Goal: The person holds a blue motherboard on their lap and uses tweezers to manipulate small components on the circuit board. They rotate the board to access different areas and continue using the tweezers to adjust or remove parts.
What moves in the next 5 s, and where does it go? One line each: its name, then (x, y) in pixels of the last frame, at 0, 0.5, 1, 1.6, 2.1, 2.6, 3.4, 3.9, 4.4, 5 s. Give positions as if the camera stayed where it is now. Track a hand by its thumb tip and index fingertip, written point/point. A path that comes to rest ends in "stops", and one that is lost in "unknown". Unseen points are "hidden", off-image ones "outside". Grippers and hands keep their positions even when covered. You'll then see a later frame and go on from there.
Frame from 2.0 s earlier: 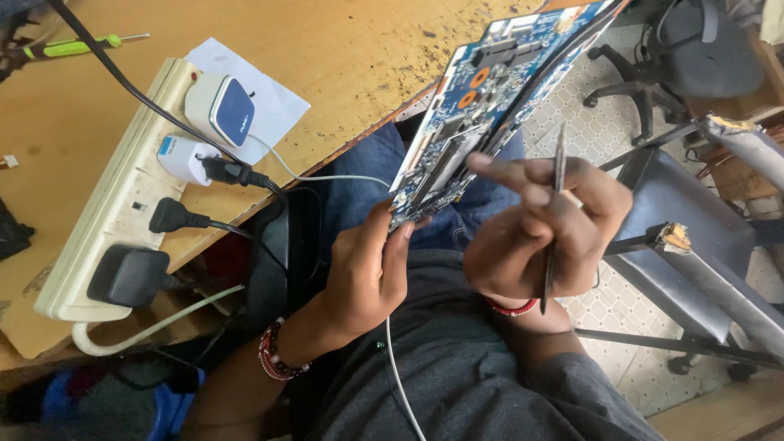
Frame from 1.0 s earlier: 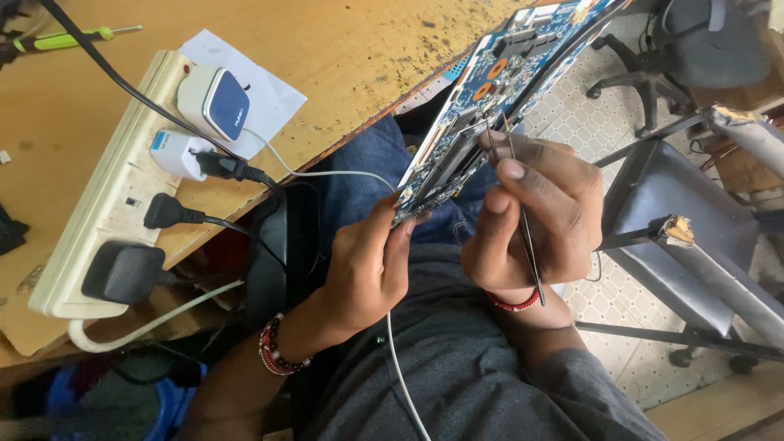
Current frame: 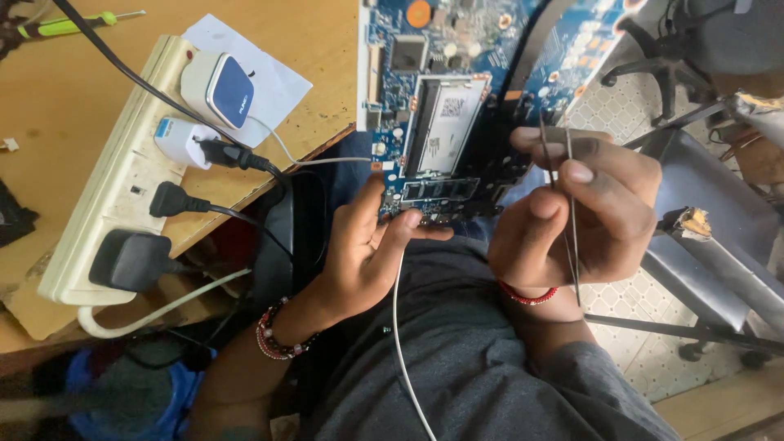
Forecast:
blue laptop motherboard: (480, 76) (422, 76) (474, 93) (478, 102) stops
metal tweezers: (567, 208) (568, 196) (551, 207) (523, 196) (521, 189) stops
left hand: (412, 211)/(422, 172) (399, 200)/(401, 146) (407, 209)/(415, 174) (411, 214)/(420, 185) (413, 216)/(421, 191) (412, 216)/(418, 195) (413, 219)/(417, 196) (414, 217)/(420, 194) stops
right hand: (542, 199)/(583, 165) (551, 198)/(587, 160) (518, 209)/(561, 189) (505, 210)/(520, 183) (506, 198)/(513, 178) (508, 191)/(513, 178) (506, 192)/(513, 175) (511, 201)/(516, 178) (507, 195)/(514, 174) (509, 189)/(512, 176)

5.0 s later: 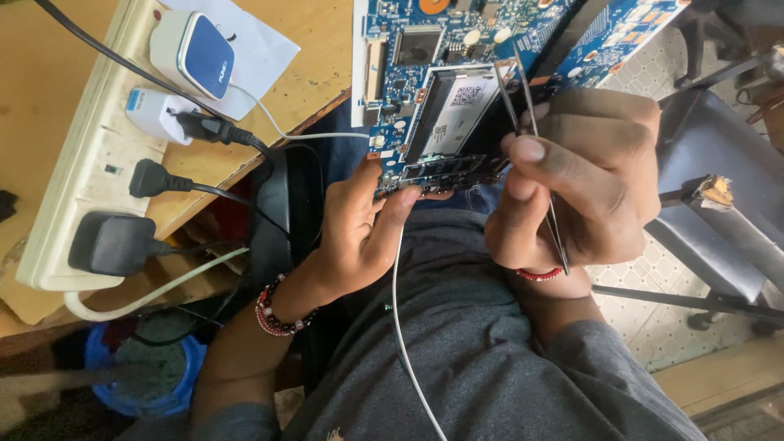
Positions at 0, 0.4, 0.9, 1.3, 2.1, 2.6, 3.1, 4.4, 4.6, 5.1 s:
metal tweezers: (537, 157) (540, 155) (537, 155) (540, 150) (536, 145) (533, 147) (533, 146) (557, 133) (563, 136) (558, 142)
left hand: (414, 191)/(423, 160) (414, 189)/(424, 157) (413, 189)/(422, 153) (413, 186)/(420, 144) (413, 185)/(419, 139) (414, 186)/(420, 144) stops
right hand: (527, 159)/(531, 143) (530, 152)/(531, 134) (527, 150)/(526, 134) (526, 148)/(526, 126) (519, 150)/(523, 127) (516, 150)/(520, 130) (517, 148)/(521, 128) (546, 144)/(551, 116) (551, 144)/(560, 119) (549, 148)/(555, 122)

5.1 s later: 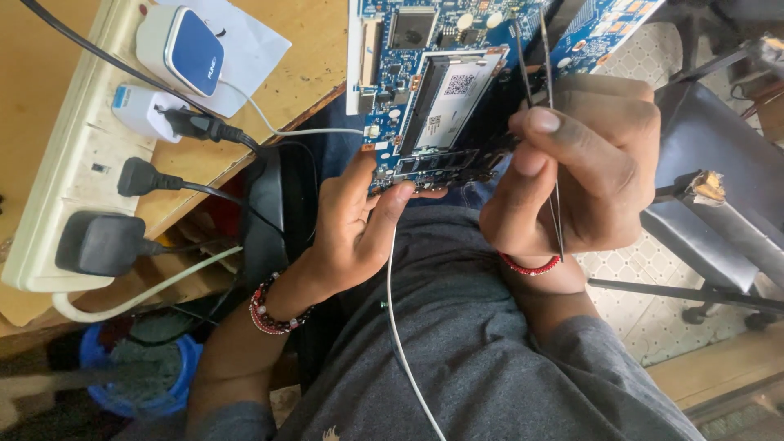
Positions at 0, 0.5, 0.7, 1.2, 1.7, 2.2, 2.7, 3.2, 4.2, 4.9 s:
blue laptop motherboard: (484, 50) (491, 58) (500, 66) (497, 65) (490, 57) (422, 36) (422, 35) (407, 34) (413, 37) (395, 37)
metal tweezers: (546, 135) (554, 138) (560, 144) (556, 143) (553, 145) (657, 149) (644, 127) (609, 146) (599, 138) (583, 166)
left hand: (407, 184)/(414, 144) (406, 183)/(417, 151) (406, 184)/(418, 152) (406, 182)/(417, 145) (407, 186)/(414, 150) (384, 180)/(395, 136) (387, 178)/(393, 128) (379, 176)/(383, 133) (382, 178)/(385, 138) (374, 172)/(375, 136)
right hand: (539, 142)/(543, 115) (541, 155)/(551, 124) (549, 175)/(564, 133) (546, 177)/(562, 133) (544, 172)/(557, 135) (627, 199)/(683, 150) (605, 143)/(677, 112) (596, 171)/(627, 128) (595, 163)/(607, 121) (584, 161)/(595, 140)

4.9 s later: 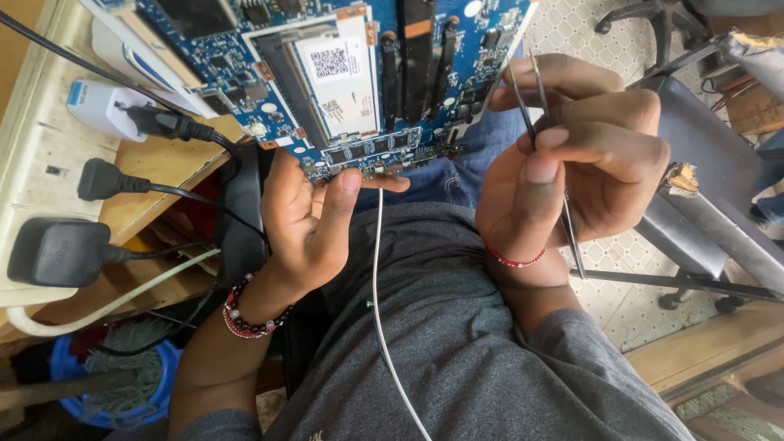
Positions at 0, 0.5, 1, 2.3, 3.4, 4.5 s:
metal tweezers: (551, 159) (546, 163) (547, 166) (563, 127) (568, 128) (579, 130)
right hand: (551, 154)/(563, 132) (539, 155)/(547, 136) (543, 154)/(549, 136) (563, 153)/(584, 107) (581, 147)/(588, 109) (608, 136)/(602, 100)

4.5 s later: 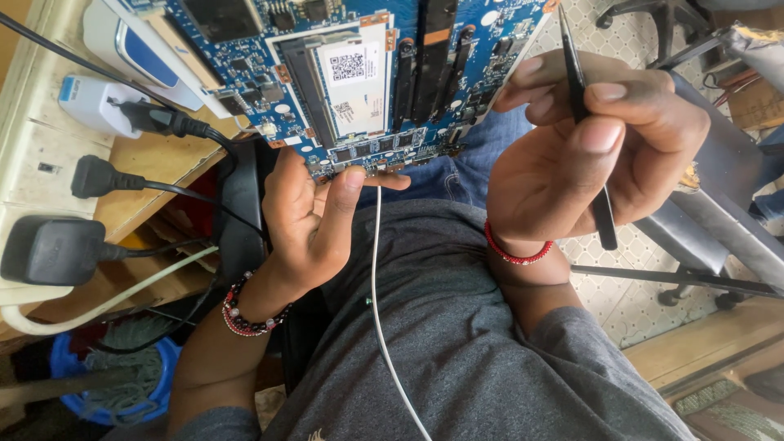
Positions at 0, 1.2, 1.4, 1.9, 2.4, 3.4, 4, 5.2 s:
blue laptop motherboard: (372, 39) (371, 39) (375, 38) outside (368, 34) (336, 21) outside (405, 68)
metal tweezers: (586, 126) (569, 122) (577, 123) (583, 137) (554, 159) (543, 153) (535, 143) (606, 116)
left hand: (356, 170)/(354, 130) (354, 169)/(358, 132) (355, 168)/(361, 132) (352, 165)/(369, 108) (355, 189)/(363, 119) (341, 179)/(343, 126) (353, 181)/(347, 137) (349, 177)/(351, 137)
right hand: (616, 132)/(609, 95) (572, 144)/(595, 101) (587, 149)/(600, 102) (590, 147)/(603, 106) (565, 127)/(568, 90) (544, 134)/(549, 97) (540, 135)/(555, 99) (619, 125)/(640, 83)

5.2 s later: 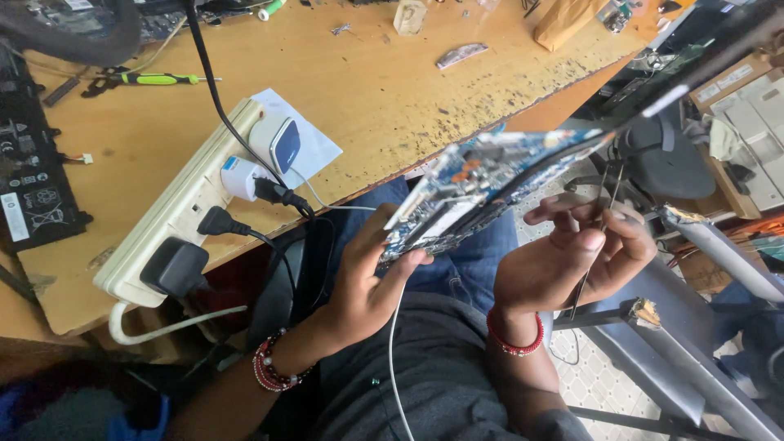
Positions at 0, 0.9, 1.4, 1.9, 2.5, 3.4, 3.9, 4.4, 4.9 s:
blue laptop motherboard: (472, 190) (405, 127) (457, 128) (476, 122) (484, 126) (491, 141) (459, 127) (470, 133) (446, 141)
metal tweezers: (595, 235) (541, 248) (537, 271) (558, 267) (547, 269) (528, 233) (515, 210) (513, 191) (610, 202)
C-shaped beige tape piece: hidden hidden (496, 182) (516, 173) (517, 177) (522, 190) (474, 163) (471, 178) (607, 123)
left hand: (420, 251)/(429, 225) (404, 255)/(406, 220) (456, 305)/(428, 205) (457, 289)/(468, 226) (454, 286)/(452, 219) (429, 261)/(437, 237) (411, 241)/(410, 221) (423, 250)/(421, 226) (407, 240)/(417, 218)
right hand: (604, 240)/(613, 220) (529, 240)/(516, 205) (499, 229)/(483, 212) (566, 228)/(527, 198) (550, 227)/(508, 206) (566, 233)/(524, 186) (442, 209)/(490, 182) (475, 194)/(474, 191) (614, 177)/(602, 172)

